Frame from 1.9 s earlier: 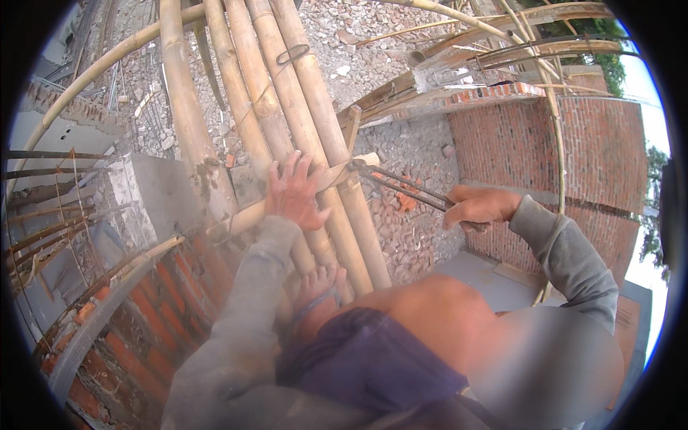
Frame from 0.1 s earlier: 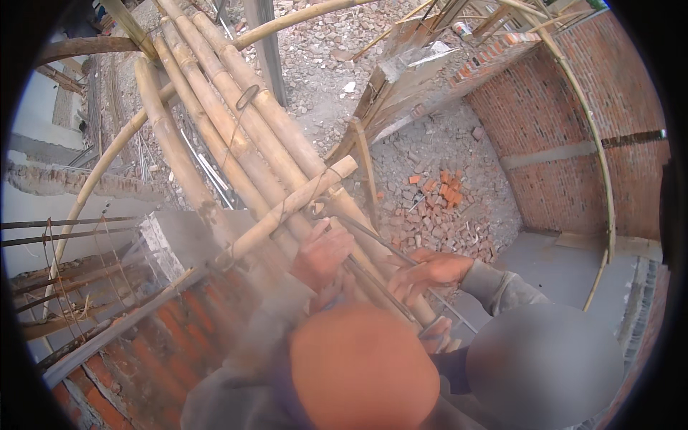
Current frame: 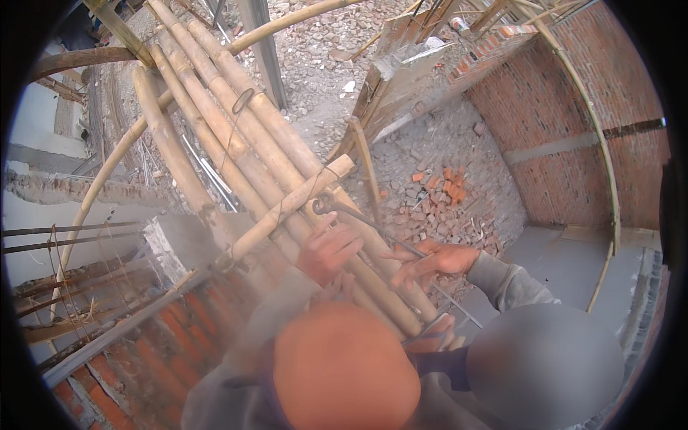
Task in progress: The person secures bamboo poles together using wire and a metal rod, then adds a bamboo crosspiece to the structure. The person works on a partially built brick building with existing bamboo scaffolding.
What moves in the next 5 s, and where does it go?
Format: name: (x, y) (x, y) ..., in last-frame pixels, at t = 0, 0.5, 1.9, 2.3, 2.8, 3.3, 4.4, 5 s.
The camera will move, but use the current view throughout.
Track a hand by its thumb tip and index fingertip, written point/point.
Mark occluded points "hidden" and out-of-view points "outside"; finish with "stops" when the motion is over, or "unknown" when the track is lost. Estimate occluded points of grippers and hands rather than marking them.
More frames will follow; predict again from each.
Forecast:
long-handled metal pincers: (371, 228) (389, 198) (387, 184) (389, 189) (402, 210) (446, 279) (319, 206) (340, 202)
looped bundle of tie wire: (242, 102) (242, 102) (242, 102) (242, 102) (241, 103) (245, 96) (220, 235) (251, 227)
left hand: (346, 254)/(356, 244) (333, 269)/(350, 252) (238, 217)/(241, 207) (239, 219)/(242, 209) (238, 162)/(227, 152) (227, 130)/(223, 131) (255, 268)/(261, 274) (276, 264)/(274, 263)
right hand: (409, 278)/(387, 263) (408, 249)/(393, 213) (436, 188)/(438, 185) (438, 203)/(439, 198) (433, 239)/(431, 235) (486, 304)/(483, 293) (371, 208)/(357, 177) (402, 192)/(396, 186)

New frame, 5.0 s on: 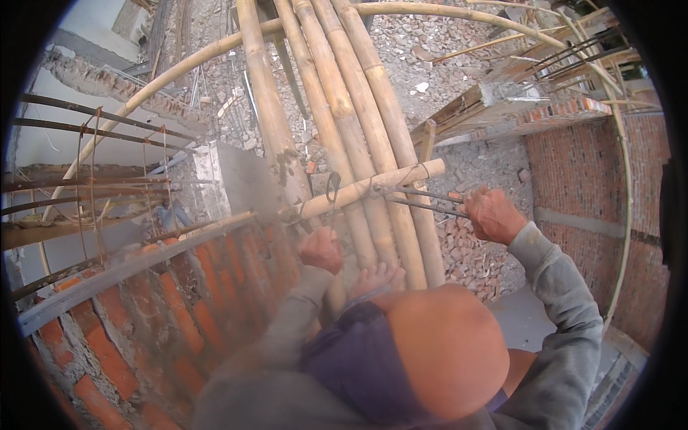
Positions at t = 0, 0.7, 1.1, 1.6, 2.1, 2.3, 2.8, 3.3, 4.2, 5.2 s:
long-handled metal pincers: (421, 200) (427, 204) (418, 224) (415, 216) (406, 233) (418, 229) (407, 225) (502, 293) (554, 306) (475, 311)
looped bundle of tie wire: (332, 190) (340, 188) (343, 187) (341, 187) (339, 187) (338, 186) (332, 184) (342, 172) (605, 81) hidden
left hand: (335, 235)/(332, 232) (338, 235)/(336, 232) (344, 239)/(338, 233) (340, 234)/(336, 233) (337, 231)/(334, 230) (338, 232)/(333, 232) (333, 230)/(328, 230) (344, 219)/(339, 220) (625, 222)/(617, 232) (482, 299)/(485, 295)
right hand: (478, 214)/(476, 207) (471, 225)/(475, 220) (444, 266)/(441, 245) (459, 252)/(462, 236) (428, 268)/(424, 269) (444, 267)/(436, 260) (436, 265)/(442, 265) (512, 332)/(523, 324) (541, 339)/(535, 336) (470, 347)/(473, 346)

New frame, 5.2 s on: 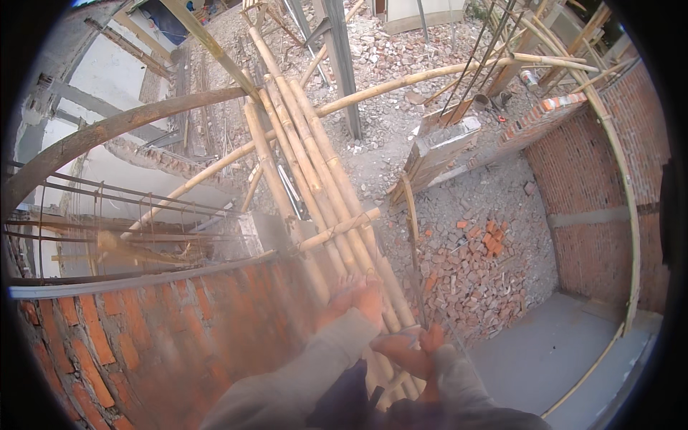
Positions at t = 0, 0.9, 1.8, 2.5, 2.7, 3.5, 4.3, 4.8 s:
long-handled metal pincers: (420, 304) outside hidden hidden hidden outside hidden hidden
left hand: (371, 278)/(376, 277) (283, 242)/(281, 239) (443, 220)/(453, 202) (455, 286)/(461, 269) (478, 312)/(483, 294) outside outside/(493, 421) outside/(496, 428)
right hand: (419, 330)/(425, 331) outside outside/(287, 428) outside outside outside outside outside

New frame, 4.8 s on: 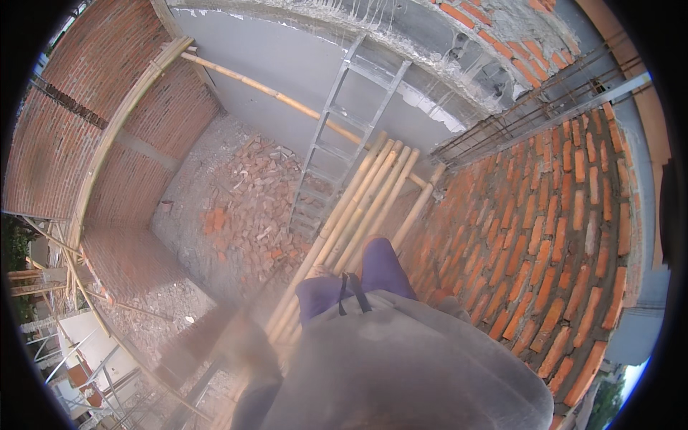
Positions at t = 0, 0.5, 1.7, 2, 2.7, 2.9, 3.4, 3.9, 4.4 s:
long-handled metal pincers: hidden hidden hidden hidden (379, 177) (382, 176) (356, 222) (352, 235) (350, 233)
looped bundle of tie wire: hidden hidden hidden hidden hidden hidden (354, 299) (332, 262) hidden
left hand: (241, 313)/(236, 311) (307, 344)/(298, 346) (426, 305)/(422, 300) (436, 298)/(431, 293) (432, 297)/(427, 292) (429, 292)/(425, 286) (373, 290)/(372, 286) (348, 270)/(350, 267) (349, 263)/(346, 261)
right hand: (434, 295)/(436, 293) (376, 195)/(376, 193) (388, 157)/(389, 146) (396, 145)/(391, 137) (395, 146)/(390, 146) (394, 147)/(389, 145) (343, 206)/(339, 211) (339, 229)/(334, 239) (333, 238)/(332, 240)

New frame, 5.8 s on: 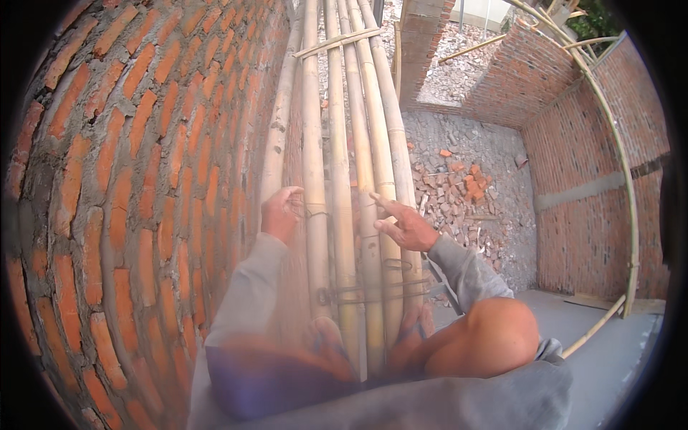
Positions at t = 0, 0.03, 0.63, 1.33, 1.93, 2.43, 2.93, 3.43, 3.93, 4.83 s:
pale split bamboo slat: (339, 41) (339, 41) (339, 41) (336, 41) (350, 55) (464, 196) (470, 266) (490, 200) (398, 209) (376, 175)
mortar-stained split bamboo slat: (341, 44) (341, 44) (341, 44) (333, 40) (346, 46) (463, 188) (474, 264) (503, 201) (412, 204) (478, 181)
thin strand of tie wire: (339, 188) (340, 184) (365, 124) (356, 129) (356, 129) (356, 129) (372, 175) hidden hidden (374, 233)
left hand: (292, 208)/(303, 195) (291, 205)/(300, 192) (326, 145)/(336, 137) (323, 152)/(339, 129) (324, 150)/(337, 128) (318, 140)/(331, 123) (336, 151)/(344, 134) (397, 199)/(399, 165) (391, 222)/(391, 209) (344, 199)/(358, 174)
right hand: (380, 226)/(376, 206) (382, 220)/(380, 198) (416, 148)/(417, 135) (335, 57)/(329, 44) (335, 65)/(333, 61) (454, 187)/(462, 178) (462, 264)/(471, 258) (490, 154)/(490, 154) (451, 120)/(433, 133) (493, 136)/(482, 138)

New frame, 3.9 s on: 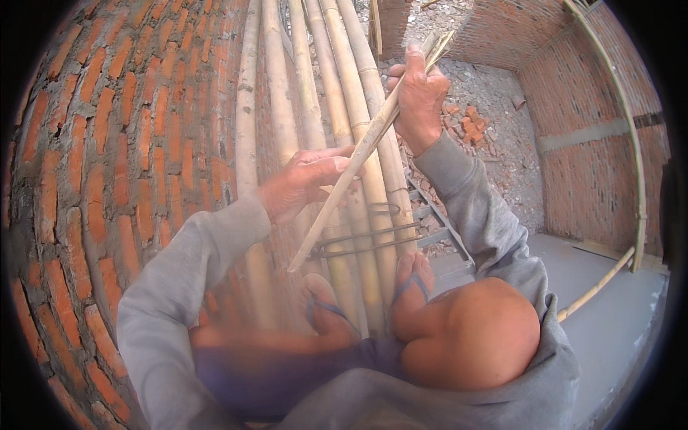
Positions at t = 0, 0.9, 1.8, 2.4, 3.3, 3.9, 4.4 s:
pale split bamboo slat: (363, 150) (350, 120) (356, 118) stops
mortar-stained split bamboo slat: (374, 142) (455, 110) (363, 94) (382, 140) (362, 133) (405, 167) (471, 222)
thin strand of tie wire: hidden (356, 183) (358, 182) (371, 173) stops
left hand: (351, 164)/(359, 152) (319, 151)/(331, 123) (311, 154)/(309, 144) (308, 173)/(309, 161) (294, 165)/(295, 154) (328, 156)/(340, 150) (320, 162)/(332, 135)
right hand: (412, 46)/(397, 65) (471, 64)/(459, 67) (402, 192)/(397, 182) (445, 141)/(446, 137) (414, 186)/(413, 179) (405, 181)/(409, 148) (467, 232)/(472, 221)

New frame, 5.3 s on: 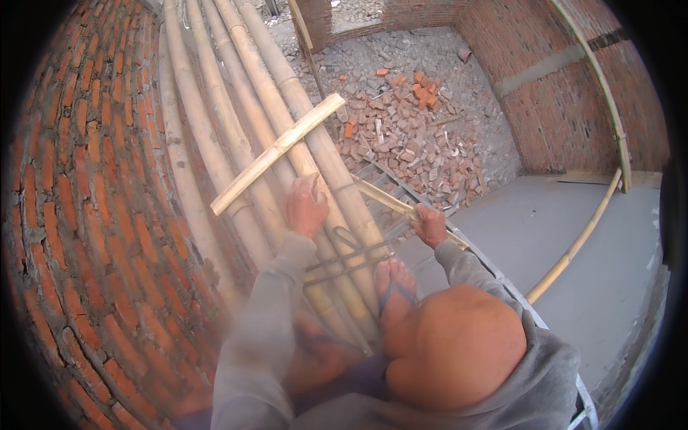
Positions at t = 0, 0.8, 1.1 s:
mortar-stained split bamboo slat: (406, 210) (384, 210) (378, 212)
left hand: (324, 194)/(317, 173) (356, 208)/(347, 187) (351, 207)/(338, 187)
right hand: (408, 223)/(414, 212) (390, 233)/(400, 221) (382, 230)/(388, 217)

